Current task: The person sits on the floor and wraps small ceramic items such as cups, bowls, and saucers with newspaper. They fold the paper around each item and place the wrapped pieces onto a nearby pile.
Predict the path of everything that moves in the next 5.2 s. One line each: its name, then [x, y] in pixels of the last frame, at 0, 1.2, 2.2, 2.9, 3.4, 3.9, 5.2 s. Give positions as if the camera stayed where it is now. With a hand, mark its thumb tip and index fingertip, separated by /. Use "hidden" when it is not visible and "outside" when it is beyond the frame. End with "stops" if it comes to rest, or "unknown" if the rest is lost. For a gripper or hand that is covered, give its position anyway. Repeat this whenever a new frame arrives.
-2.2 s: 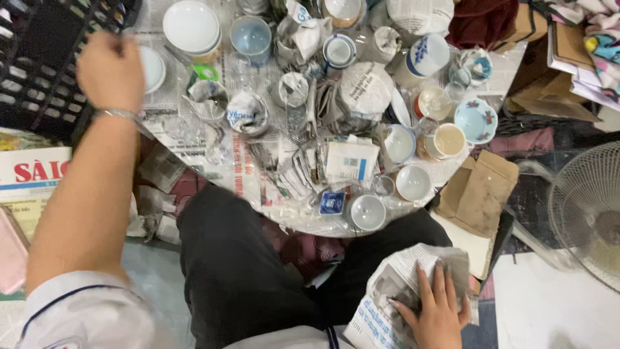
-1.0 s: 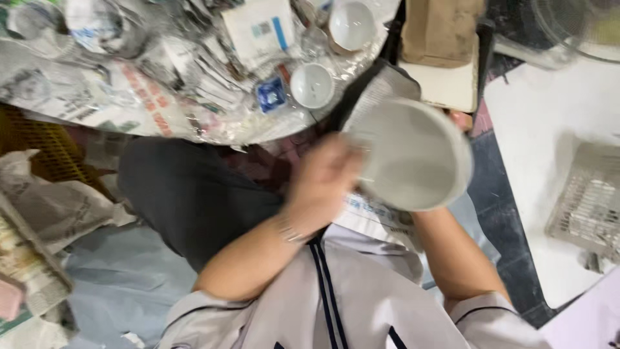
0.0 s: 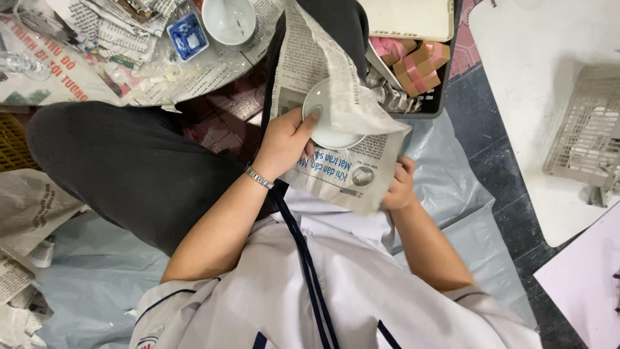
small white saucer: [336, 113] [341, 96] hidden hidden hidden hidden hidden
newspaper sheet with red and blue masthead: [334, 131] [318, 98] [326, 87] [332, 81] [335, 93] [326, 112] [332, 134]
left hand: [319, 112]/[317, 130] [310, 170]/[308, 161] [328, 137]/[335, 118] [316, 131]/[328, 125] [313, 137]/[287, 105] [312, 132]/[299, 110] [314, 148]/[315, 135]
right hand: [367, 182]/[370, 177] [323, 162]/[324, 131] [378, 136]/[404, 118] [348, 144]/[349, 112] [335, 150]/[327, 135] [352, 148]/[384, 116] [356, 169]/[362, 98]

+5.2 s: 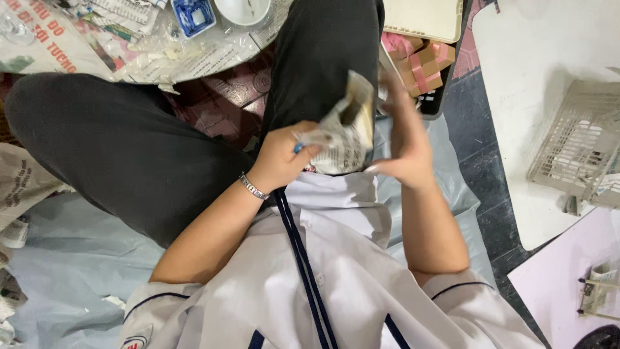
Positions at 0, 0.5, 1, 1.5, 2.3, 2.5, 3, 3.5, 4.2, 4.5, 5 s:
newspaper sheet with red and blue masthead: [339, 134] [322, 143] [323, 144] [320, 138] [200, 75] [157, 35] outside outside stops
newspaper sheet with blue headline: hidden hidden hidden hidden outside outside outside outside outside outside [222, 37]
left hand: [322, 147]/[324, 133] [313, 143]/[315, 130] [314, 156]/[315, 112] [290, 110]/[321, 98] [150, 58]/[172, 64] [99, 13]/[132, 25] outside outside outside outside [171, 65]/outside
right hand: [368, 169]/[377, 99] [332, 166]/[313, 133] [331, 161]/[318, 137] [337, 175]/[322, 140] [238, 44]/[225, 44] [193, 3]/[189, 21] outside outside outside outside [186, 19]/[190, 22]

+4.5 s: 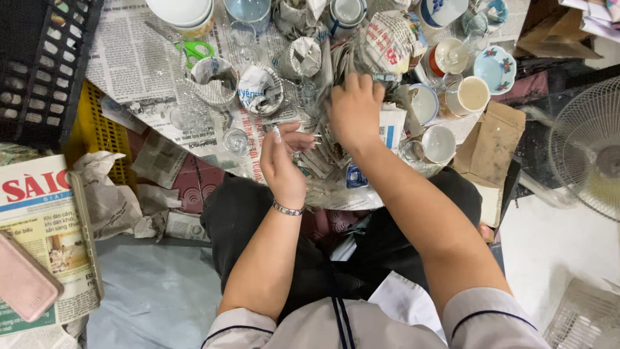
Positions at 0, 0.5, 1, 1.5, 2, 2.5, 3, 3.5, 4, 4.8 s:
newspaper sheet with blue headline: [343, 76] [384, 190] [414, 253] [410, 312] [403, 307] [409, 272] [407, 260] [399, 298] [397, 253] [417, 270]
left hand: [275, 136]/[295, 126] [381, 224]/[387, 179] [432, 299]/[436, 251] [418, 320]/[439, 316] [421, 319]/[428, 316] [422, 304]/[436, 298] [430, 312]/[432, 305] [420, 296]/[419, 283] outside/[453, 341] [432, 298]/[433, 299]
right hand: [327, 105]/[338, 96] [409, 206]/[409, 207] [450, 303]/[448, 297] [467, 341]/[460, 320] [472, 296]/[463, 285] outside/[478, 330] [461, 322]/[470, 305] outside/[449, 317] [446, 296]/[453, 289] [477, 294]/[481, 280]

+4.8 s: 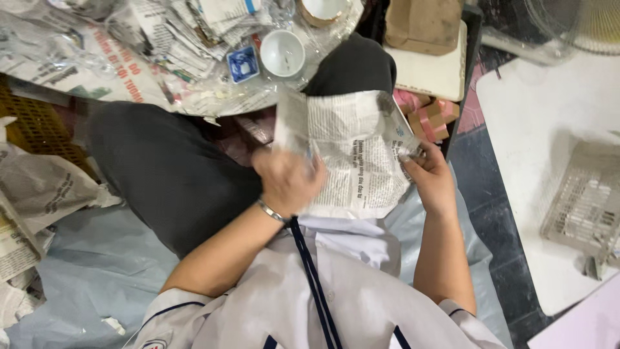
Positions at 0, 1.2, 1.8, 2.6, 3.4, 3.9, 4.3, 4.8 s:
newspaper sheet with blue headline: [347, 153] [359, 151] [335, 158] [335, 136] [329, 136] [327, 151] [329, 144] [327, 136]
left hand: [318, 154]/[306, 148] [367, 202]/[384, 148] [368, 198]/[374, 151] [362, 180]/[371, 137] [354, 175]/[370, 129] [355, 177]/[356, 150] [353, 172]/[356, 145] [360, 171]/[370, 123]
right hand: [404, 157]/[409, 142] [410, 109]/[420, 73] [329, 83]/[323, 64] outside outside [206, 11]/[206, 11] outside outside

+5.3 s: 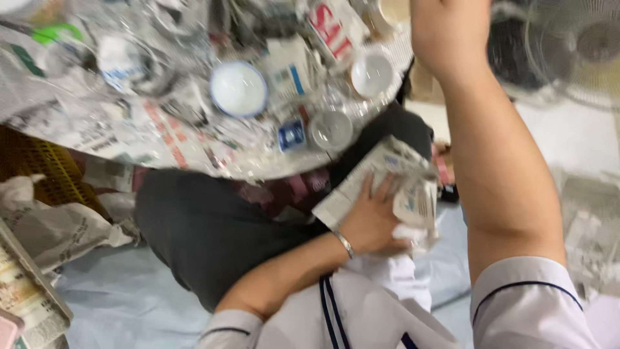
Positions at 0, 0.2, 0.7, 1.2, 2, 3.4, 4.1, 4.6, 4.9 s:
newspaper sheet with blue headline: [380, 196] [377, 185] [379, 196] [393, 195] [383, 198] [372, 185] [373, 193] [380, 185] [382, 179]
white saucer with blue-patterned underside: [351, 163] [365, 268] [406, 218] [391, 200] [381, 213] [386, 186] hidden hidden hidden
left hand: [411, 247]/[419, 206] [410, 237]/[418, 193] [399, 243]/[408, 189] [392, 238]/[398, 191] [390, 241]/[386, 179] [388, 247]/[398, 230] [387, 231]/[398, 219] [376, 222]/[370, 222] [372, 237]/[376, 219]
right hand: [444, 37]/[447, 16] [419, 239]/[407, 228] [427, 235]/[424, 231] [403, 233]/[405, 224] [405, 242]/[399, 213] [399, 219]/[411, 202] [415, 196]/[403, 182] [400, 238]/[392, 213] [393, 236]/[390, 210]

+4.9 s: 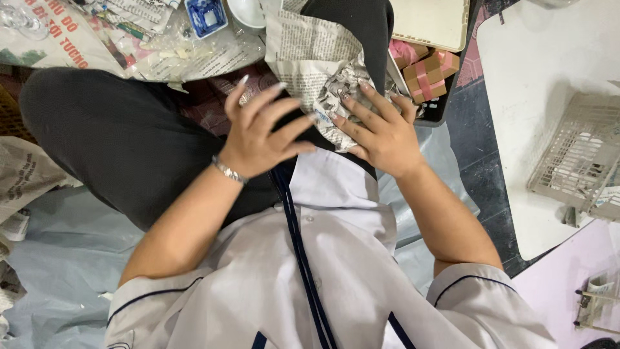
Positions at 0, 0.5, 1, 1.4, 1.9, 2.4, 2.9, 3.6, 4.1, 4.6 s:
newspaper sheet with blue headline: [325, 78] [331, 70] [347, 69] [343, 71] [344, 111] [331, 113] [321, 122] [313, 184] [303, 182] [263, 171]
left hand: [315, 148]/[314, 122] [337, 142]/[328, 102] [337, 129]/[321, 90] [317, 101]/[319, 85] [321, 110]/[314, 118] [318, 108]/[314, 107] [327, 124]/[319, 109] [308, 172]/[310, 160] [296, 175]/[304, 157] [204, 135]/[280, 131]
right hand: [340, 147]/[337, 118] [336, 128]/[335, 114] [337, 122]/[336, 105] [321, 145]/[327, 110] [368, 137]/[385, 87] [335, 155]/[345, 104] [327, 180]/[331, 128] [324, 185]/[304, 164] [325, 210]/[299, 186] [289, 163]/[286, 158]

